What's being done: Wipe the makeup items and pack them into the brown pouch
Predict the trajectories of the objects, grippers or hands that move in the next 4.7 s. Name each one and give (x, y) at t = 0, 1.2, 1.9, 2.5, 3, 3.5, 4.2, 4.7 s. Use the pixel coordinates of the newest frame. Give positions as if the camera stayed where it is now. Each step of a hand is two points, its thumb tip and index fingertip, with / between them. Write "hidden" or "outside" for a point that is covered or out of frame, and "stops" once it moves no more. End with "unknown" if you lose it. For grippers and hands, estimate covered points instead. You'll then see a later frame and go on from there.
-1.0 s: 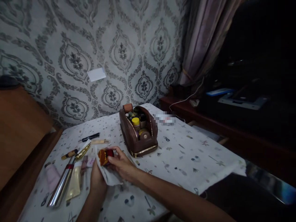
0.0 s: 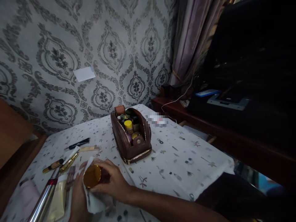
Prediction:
white wipe: (96, 202) hidden hidden (103, 178) (103, 175) (105, 188) (88, 180) (55, 178)
red jar with gold lid: (95, 176) (130, 143) (127, 129) (125, 130) (127, 132) (127, 132) hidden hidden
beige tube: (83, 165) (83, 165) (83, 165) (83, 165) (83, 165) (83, 165) (98, 164) (108, 162)
right hand: (87, 197)/(91, 165) (129, 153)/(124, 131) (130, 136)/(125, 128) (129, 132)/(124, 130) (135, 117)/(133, 120) (103, 194)/(98, 186) (93, 168)/(96, 161) (104, 177)/(102, 162)

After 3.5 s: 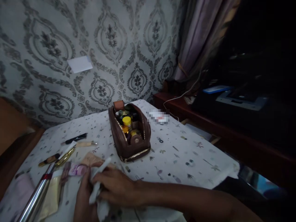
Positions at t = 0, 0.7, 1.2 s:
white wipe: (99, 188) (80, 179) (46, 175)
beige tube: (92, 160) (89, 167) (87, 170)
left hand: (97, 172)/(98, 168) (68, 167)/(80, 172) (33, 169)/(42, 177)
right hand: (96, 195)/(91, 186) (86, 168)/(90, 159) (99, 174)/(98, 159)

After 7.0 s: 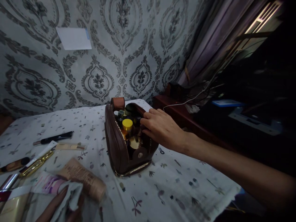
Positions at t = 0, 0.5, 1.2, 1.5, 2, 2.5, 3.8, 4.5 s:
white wipe: hidden (62, 212) (65, 212) (70, 212) outside outside outside outside
beige tube: (83, 178) (83, 178) (83, 178) (83, 178) (83, 178) (83, 178) (82, 179) (68, 177)
right hand: (144, 128)/(145, 128) (130, 165)/(131, 155) (149, 173)/(139, 167) (144, 171)/(135, 168) (96, 208)/(80, 194) (86, 208)/(76, 190) (68, 184)/(74, 173) (58, 188)/(61, 174)

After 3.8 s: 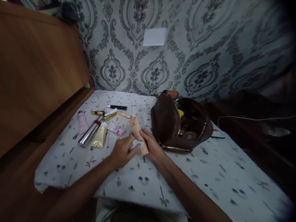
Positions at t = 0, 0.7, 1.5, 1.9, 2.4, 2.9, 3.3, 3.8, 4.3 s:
white wipe: (135, 146) (139, 155) (109, 146) (91, 124) (115, 128) (133, 145) (146, 158) (150, 156) (153, 168)
pale pink tube with silver cap: (83, 122) (83, 122) (78, 116) (97, 115) (124, 143) (136, 138) (150, 129) (161, 134) (166, 145)
beige tube: (138, 134) (128, 131) stops
left hand: (139, 145)/(136, 146) (142, 155)/(138, 154) (111, 148)/(113, 142) (94, 121)/(94, 120) (119, 116)/(116, 114) (136, 126)/(138, 127) (145, 138)/(143, 129) (157, 154)/(157, 142) (163, 161)/(161, 168)
right hand: (138, 130)/(136, 128) (127, 131)/(127, 126) (75, 125)/(80, 114) (96, 125)/(95, 116) (129, 157)/(123, 138) (143, 151)/(139, 135) (152, 140)/(148, 128) (163, 141)/(165, 128) (170, 160)/(169, 148)

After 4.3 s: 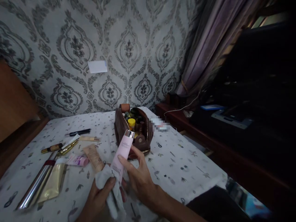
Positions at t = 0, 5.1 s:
white wipe: (110, 188) (74, 151)
pale pink tube with silver cap: (123, 155) (134, 128)
left hand: (115, 175)/(120, 182) (73, 159)/(78, 151)
right hand: (124, 170)/(119, 159) (105, 191)/(92, 199)

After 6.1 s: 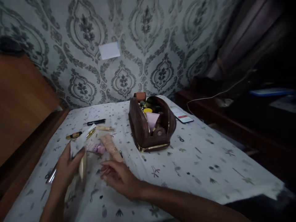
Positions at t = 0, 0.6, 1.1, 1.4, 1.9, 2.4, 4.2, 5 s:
white wipe: (72, 155) (96, 165) (96, 167) (95, 167) (103, 166) (112, 162) (161, 156) (160, 159)
cream-yellow tube with white cap: (83, 165) (109, 165) (105, 168) (103, 165) (107, 154) (112, 140) (168, 117) (164, 118)
left hand: (86, 146)/(82, 142) (102, 142)/(102, 143) unknown
right hand: (103, 179)/(99, 166) (106, 171)/(100, 167) (109, 181)/(104, 178) (108, 172)/(102, 168) (106, 161)/(109, 150) (113, 150)/(117, 138) (171, 118)/(174, 117) (165, 122)/(169, 117)

